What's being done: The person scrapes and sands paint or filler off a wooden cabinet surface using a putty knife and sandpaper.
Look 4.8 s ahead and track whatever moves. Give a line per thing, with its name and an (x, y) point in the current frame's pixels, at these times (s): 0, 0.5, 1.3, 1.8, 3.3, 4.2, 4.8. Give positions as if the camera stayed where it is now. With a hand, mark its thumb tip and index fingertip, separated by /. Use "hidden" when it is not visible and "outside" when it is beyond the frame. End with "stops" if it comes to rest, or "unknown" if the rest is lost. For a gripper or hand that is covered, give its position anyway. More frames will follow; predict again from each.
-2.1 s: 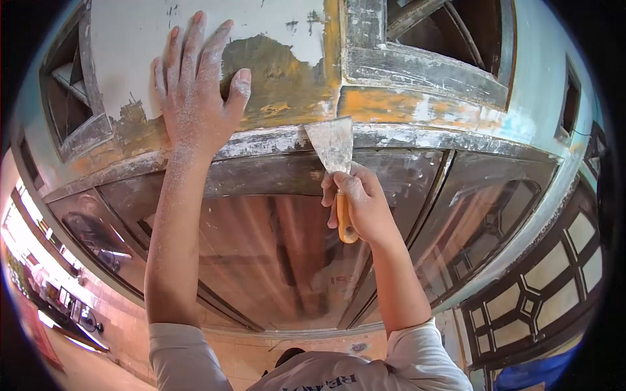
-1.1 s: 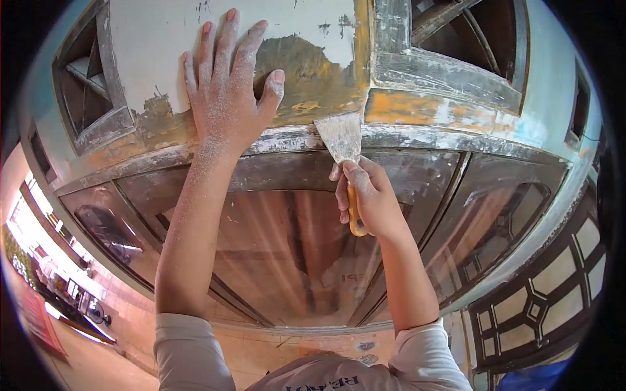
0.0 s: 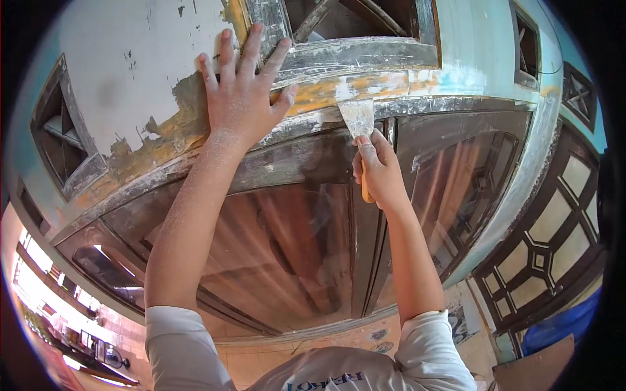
putty knife with yellow handle: (363, 143) (358, 135) (353, 124) (350, 128) (342, 75) (322, 102) (285, 107)
right hand: (359, 136)/(351, 144) (352, 126)/(351, 150) (346, 111)/(346, 140) (343, 114)/(344, 145) (331, 80)/(354, 80) (314, 107)/(340, 108) (274, 109)/(305, 114)

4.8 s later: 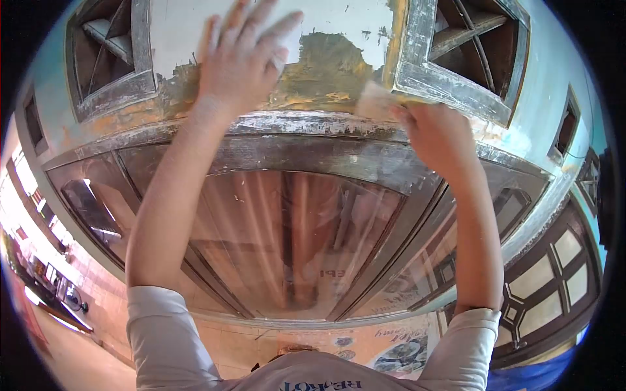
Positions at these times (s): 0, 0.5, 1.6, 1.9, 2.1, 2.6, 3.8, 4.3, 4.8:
putty knife with yellow handle: (401, 110) (316, 98) (374, 134) (450, 151) (476, 156) (496, 156) (529, 163) (528, 156) (528, 161)
left hand: (282, 50)/(302, 14) (207, 42)/(213, 6) (218, 55)/(218, 15) (304, 82)/(316, 34) (364, 100)/(383, 57) (429, 114)/(448, 78) (411, 105)/(439, 73) (418, 105)/(444, 71) (406, 108)/(438, 82)
right hand: (395, 109)/(412, 124) (313, 95)/(339, 112) (368, 128)/(386, 146) (447, 144)/(454, 163) (475, 149)/(479, 164) (494, 149)/(497, 157) (526, 151)/(528, 164) (524, 145)/(526, 157) (523, 150)/(523, 162)

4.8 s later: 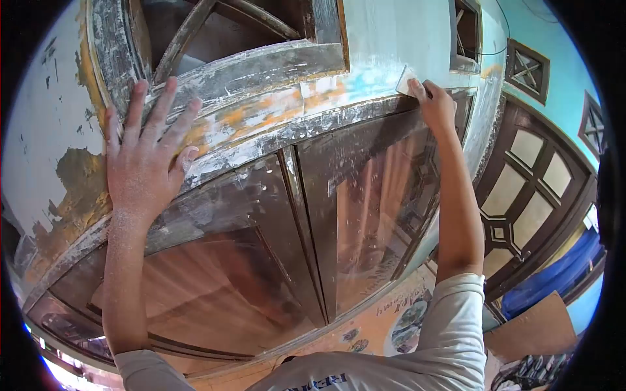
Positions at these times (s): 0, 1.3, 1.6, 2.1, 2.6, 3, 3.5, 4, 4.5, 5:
putty knife with yellow handle: (422, 90) (423, 96) (407, 96) (415, 104) (389, 111) (406, 100) (410, 96) (395, 97) (376, 100) (293, 118)
left hand: (178, 148)/(187, 95) (191, 150)/(203, 106) unknown
right hand: (405, 81)/(416, 94) (413, 88)/(423, 100) (393, 88)/(406, 93) (401, 98)/(412, 107) (377, 103)/(390, 105) (394, 93)/(408, 104) (402, 89)/(411, 94) (381, 89)/(395, 99) (359, 91)/(379, 106) (267, 116)/(290, 107)

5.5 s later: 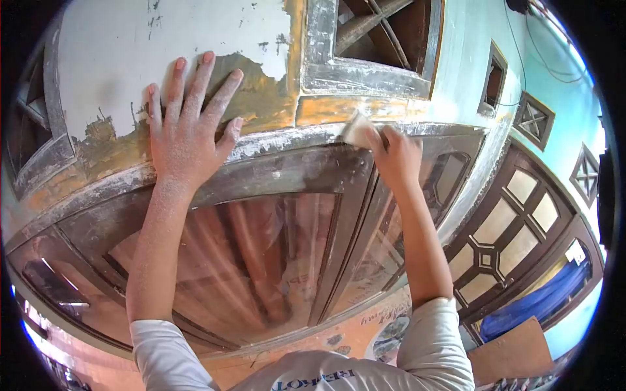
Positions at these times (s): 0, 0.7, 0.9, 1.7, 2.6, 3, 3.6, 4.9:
putty knife with yellow handle: (379, 140) (395, 200) (409, 177) (421, 131) (417, 130) (419, 128) (431, 134) (431, 121)
left hand: (228, 116)/(237, 71) (224, 118)/(235, 73) (244, 117)/(260, 71) (321, 112)/(341, 77) (317, 110)/(337, 77) (317, 107)/(336, 75) unknown
right hand: (366, 132)/(383, 146) (393, 199)/(404, 179) (404, 180)/(415, 158) (417, 135)/(420, 116) (412, 145)/(414, 119) (417, 138)/(417, 112) (429, 142)/(426, 130) (425, 126)/(423, 114)

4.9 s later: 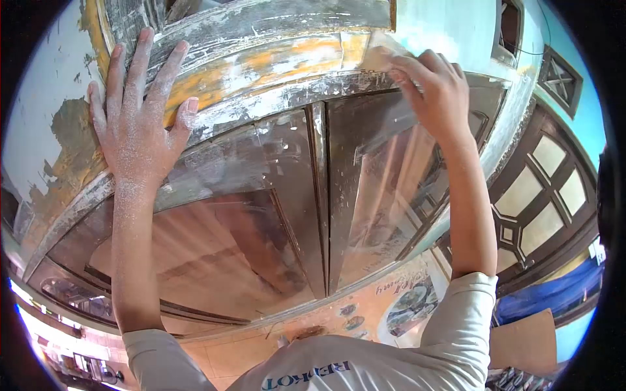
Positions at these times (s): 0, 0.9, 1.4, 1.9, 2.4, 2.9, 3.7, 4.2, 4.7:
putty knife with yellow handle: (403, 65) (376, 66) (356, 64) (283, 84) (267, 102) (284, 118) (312, 132) (316, 110) (321, 114)
right hand: (393, 73)/(386, 55) (366, 77)/(359, 59) (346, 79)/(334, 60) (287, 94)/(266, 76) (267, 119)/(249, 101) (276, 136)/(264, 109) (307, 143)/(307, 94) (307, 121)/(307, 72) (310, 122)/(314, 72)

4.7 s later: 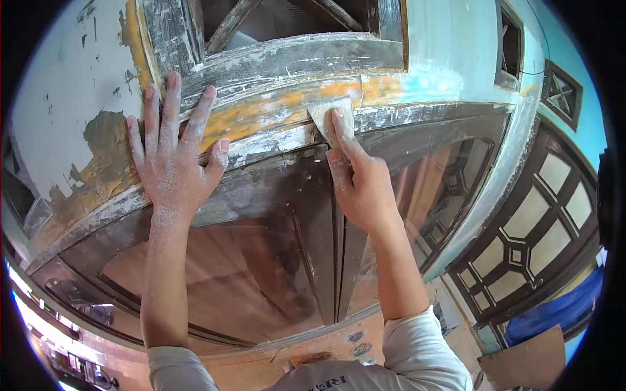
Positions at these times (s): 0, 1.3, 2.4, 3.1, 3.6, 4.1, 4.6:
putty knife with yellow handle: (342, 149) (289, 144) (222, 196) (147, 265) (76, 250) (78, 237) (72, 234)
left hand: (215, 136)/(208, 87) (150, 150)/(133, 109) (106, 173)/(81, 140) (159, 288)/(130, 259) (87, 263)/(70, 242) (92, 258)/(72, 232) (85, 255)/(66, 226)
right hand: (332, 155)/(337, 111) (281, 154)/(277, 104) (222, 205)/(206, 160) (148, 256)/(122, 216) (53, 102)/(34, 98) (81, 102)/(60, 88) (82, 102)/(63, 86)

